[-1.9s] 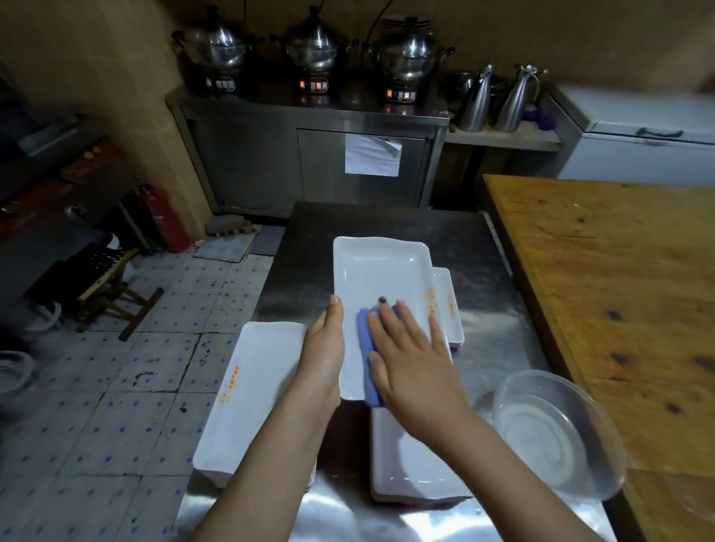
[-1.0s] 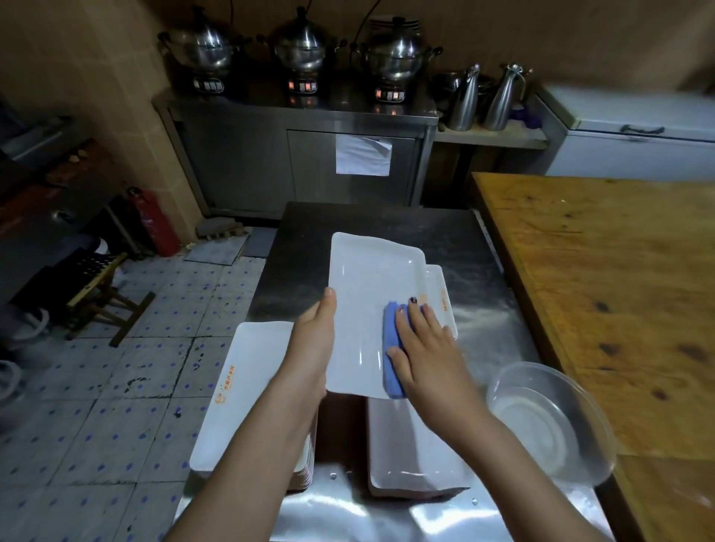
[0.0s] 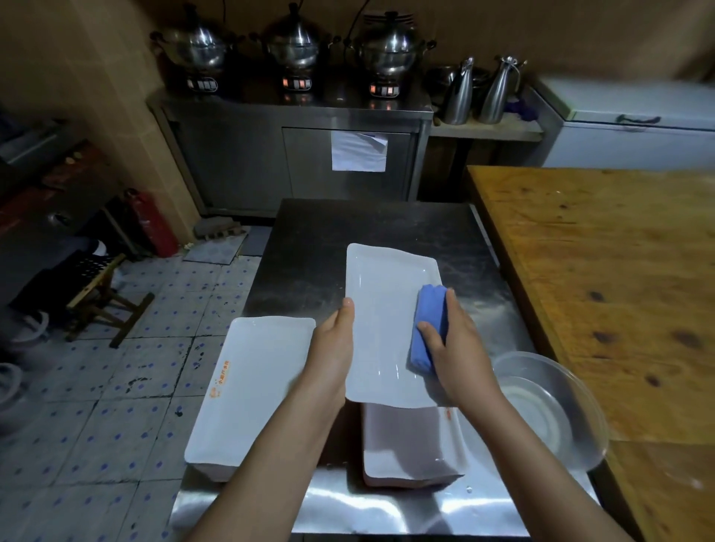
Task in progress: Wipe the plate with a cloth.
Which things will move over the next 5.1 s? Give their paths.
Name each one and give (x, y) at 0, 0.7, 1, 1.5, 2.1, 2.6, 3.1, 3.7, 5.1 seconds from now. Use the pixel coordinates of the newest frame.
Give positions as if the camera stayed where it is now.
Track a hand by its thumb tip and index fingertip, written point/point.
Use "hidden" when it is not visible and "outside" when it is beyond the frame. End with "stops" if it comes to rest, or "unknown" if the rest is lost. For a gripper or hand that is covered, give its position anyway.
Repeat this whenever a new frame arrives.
blue cloth: (429, 326) (472, 360) (472, 372) (461, 374) (448, 313) (464, 314) (473, 291) (470, 354) (469, 338)
white rectangular plate: (393, 326) (415, 398) (414, 398) (414, 403) (404, 389) stops
white rectangular plate: (428, 287) (428, 287) (428, 287) (428, 287) (416, 276) (416, 263) (442, 252) (557, 332) (601, 379)
left hand: (345, 294)/(366, 304) (371, 363)/(385, 371) (368, 373)/(379, 401) (369, 387)/(362, 390) (391, 298)/(377, 310) (377, 277)/(376, 279) (400, 263)/(410, 269) (457, 319)/(479, 327) (460, 324)/(480, 340)
right hand: (424, 318)/(450, 284) (468, 342)/(481, 333) (466, 354)/(479, 343) (455, 358)/(466, 344) (442, 297)/(454, 292) (461, 300)/(473, 295) (474, 274)/(478, 262) (476, 356)/(481, 313) (472, 322)/(462, 274)

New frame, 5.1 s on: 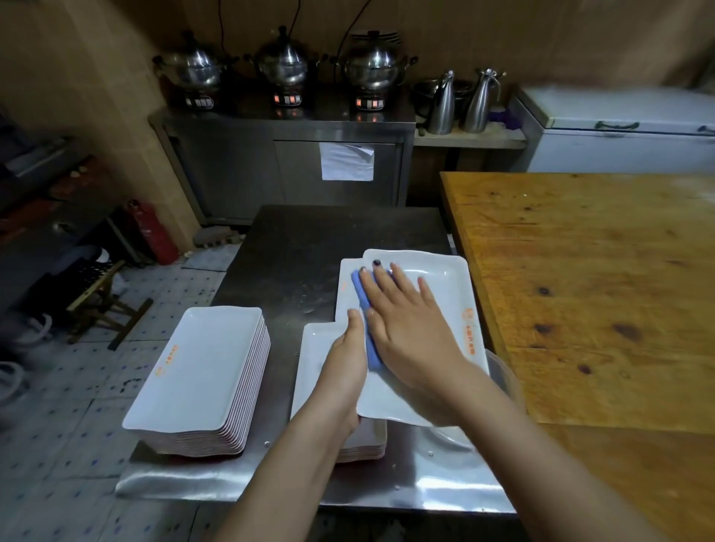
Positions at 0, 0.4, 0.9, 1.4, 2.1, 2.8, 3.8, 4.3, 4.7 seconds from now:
blue cloth: (366, 315) (410, 306) (407, 334) (338, 300) (377, 346) (391, 344) (423, 313) (432, 323) (432, 342)
white rectangular plate: (422, 333) (387, 333) (377, 328) (393, 312) (373, 317) (381, 322) (398, 329) (394, 338) (364, 368)
left hand: (355, 301)/(385, 319) (332, 312)/(357, 321) (330, 309)/(352, 314) (332, 301)/(360, 302) (325, 297)/(351, 305) (329, 301)/(355, 308) (346, 304)/(374, 314) (343, 314)/(369, 323) (314, 347)/(336, 350)
right hand: (366, 300)/(364, 259) (414, 298)/(417, 264) (406, 323)/(420, 282) (346, 313)/(344, 270) (388, 355)/(376, 300) (395, 345)/(391, 294) (412, 305)/(455, 262) (420, 314)/(435, 310) (436, 322)/(439, 327)

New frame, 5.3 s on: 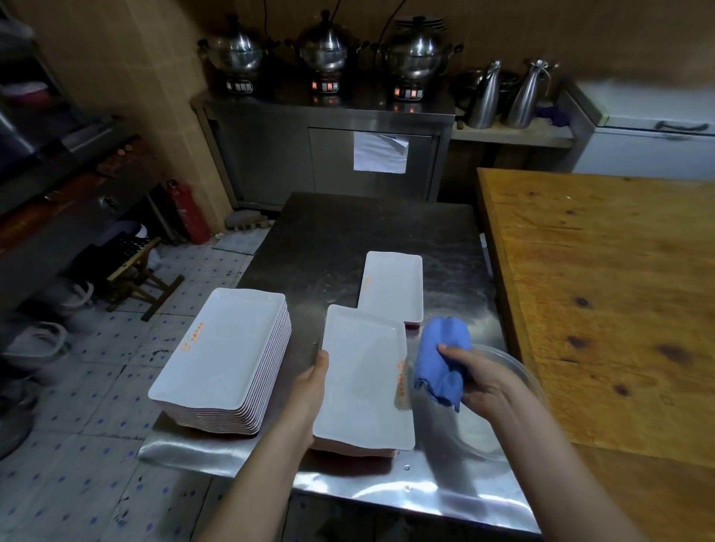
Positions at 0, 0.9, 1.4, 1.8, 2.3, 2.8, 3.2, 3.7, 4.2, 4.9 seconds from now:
blue cloth: (441, 360) (421, 364) (421, 316) (425, 295) (426, 295) (450, 289) (454, 282) (479, 323) (445, 351) (411, 356)
white rectangular plate: (364, 378) (359, 379) (350, 366) stops
white rectangular plate: (392, 286) (392, 286) (392, 286) (392, 286) (387, 280) (374, 262) (408, 268) (440, 323) (448, 353) (448, 344)
left hand: (327, 351)/(346, 360) (321, 366)/(315, 377) (345, 291)/(343, 293) (370, 286)/(356, 299) (361, 281)/(356, 287) (348, 259)/(346, 268) (373, 262)/(370, 272) (398, 306)/(397, 318) (395, 334)/(400, 348) (392, 322)/(409, 320)
right hand: (433, 350)/(432, 349) (415, 347)/(415, 348) (415, 300)/(417, 305) (420, 281)/(422, 290) (421, 282)/(423, 288) (452, 276)/(452, 281) (461, 268)/(457, 271) (475, 300)/(477, 299) (446, 327)/(462, 305) (410, 344)/(399, 292)

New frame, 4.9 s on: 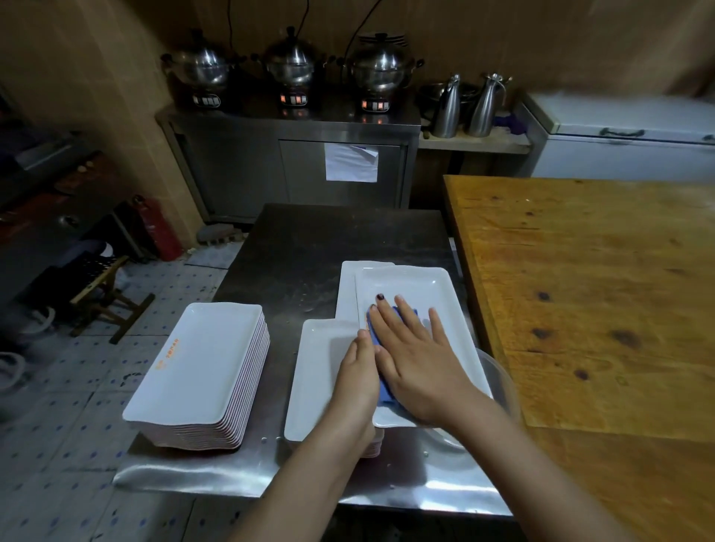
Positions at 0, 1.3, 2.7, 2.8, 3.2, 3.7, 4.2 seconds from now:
blue cloth: (385, 355) (376, 331) (299, 294) (313, 266) (326, 309) (333, 316) (332, 321)
white rectangular plate: (419, 341) (409, 338) (339, 282) (348, 293) (321, 290) (325, 295) (324, 297)
left hand: (366, 325)/(382, 322) (358, 316)/(380, 319) (281, 263)/(305, 263) (296, 266)/(316, 265) (275, 264)/(293, 266) (282, 269)/(299, 274) (275, 271)/(293, 276)
right hand: (383, 343)/(371, 296) (369, 314)/(362, 272) (293, 294)/(288, 255) (307, 260)/(308, 224) (321, 305)/(336, 268) (329, 307)/(345, 274) (328, 312)/(344, 279)

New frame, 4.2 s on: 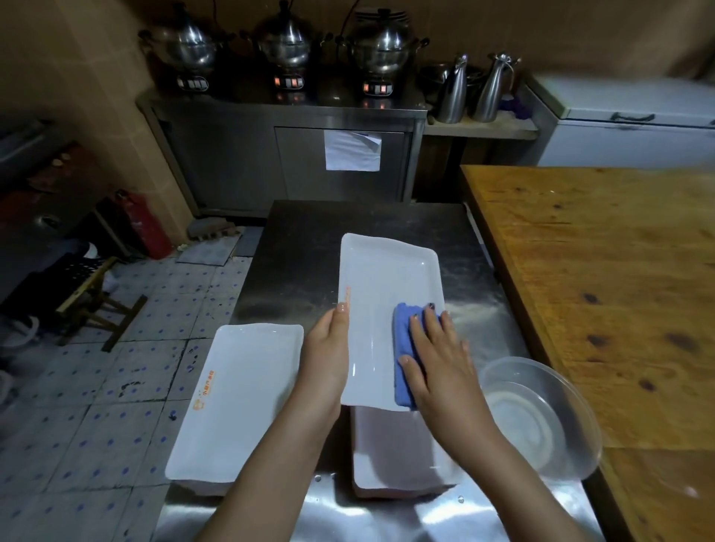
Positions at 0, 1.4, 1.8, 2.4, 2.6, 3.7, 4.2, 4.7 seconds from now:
blue cloth: (407, 352) (471, 374) (452, 391) (457, 336) (442, 318) (470, 317) (564, 351) (573, 374)
white rectangular plate: (391, 322) (407, 413) (403, 411) (402, 420) stops
white rectangular plate: (406, 299) (406, 299) (406, 299) (406, 299) (406, 299) (401, 268) (515, 282) (545, 337)
left hand: (340, 297)/(358, 302) (356, 390)/(370, 416) (355, 399)/(357, 402) (372, 306)/(366, 306) (376, 297)/(366, 308) (369, 261)/(368, 268) (472, 271)/(467, 271) (499, 314)/(493, 320)
right hand: (404, 343)/(413, 301) (463, 359)/(464, 348) (443, 377)/(445, 365) (449, 324)/(450, 318) (434, 304)/(438, 299) (465, 303)/(463, 298) (561, 334)/(561, 325) (571, 352)/(574, 330)

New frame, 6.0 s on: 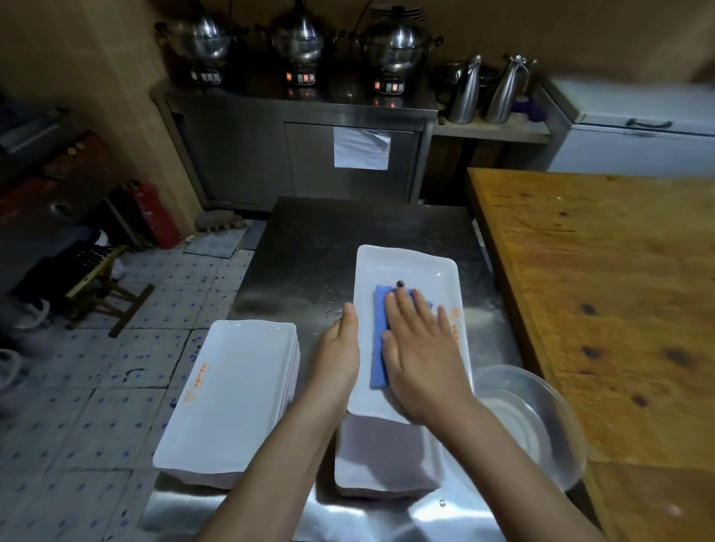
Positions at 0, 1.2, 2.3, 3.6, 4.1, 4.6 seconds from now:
blue cloth: (385, 332) (359, 309) (407, 310) (461, 347) (464, 372) (462, 368)
white rectangular plate: (409, 332) (388, 322) (378, 331) (377, 388) (387, 411) (389, 411)
left hand: (347, 297)/(373, 312) (335, 297)/(356, 297) (329, 297)/(348, 302) (330, 357)/(350, 365) (341, 380)/(349, 410) (344, 384)/(342, 386)
right hand: (394, 330)/(391, 280) (357, 306)/(368, 264) (403, 310)/(411, 277) (465, 328)/(480, 312) (463, 354)/(474, 341) (460, 348)/(471, 337)

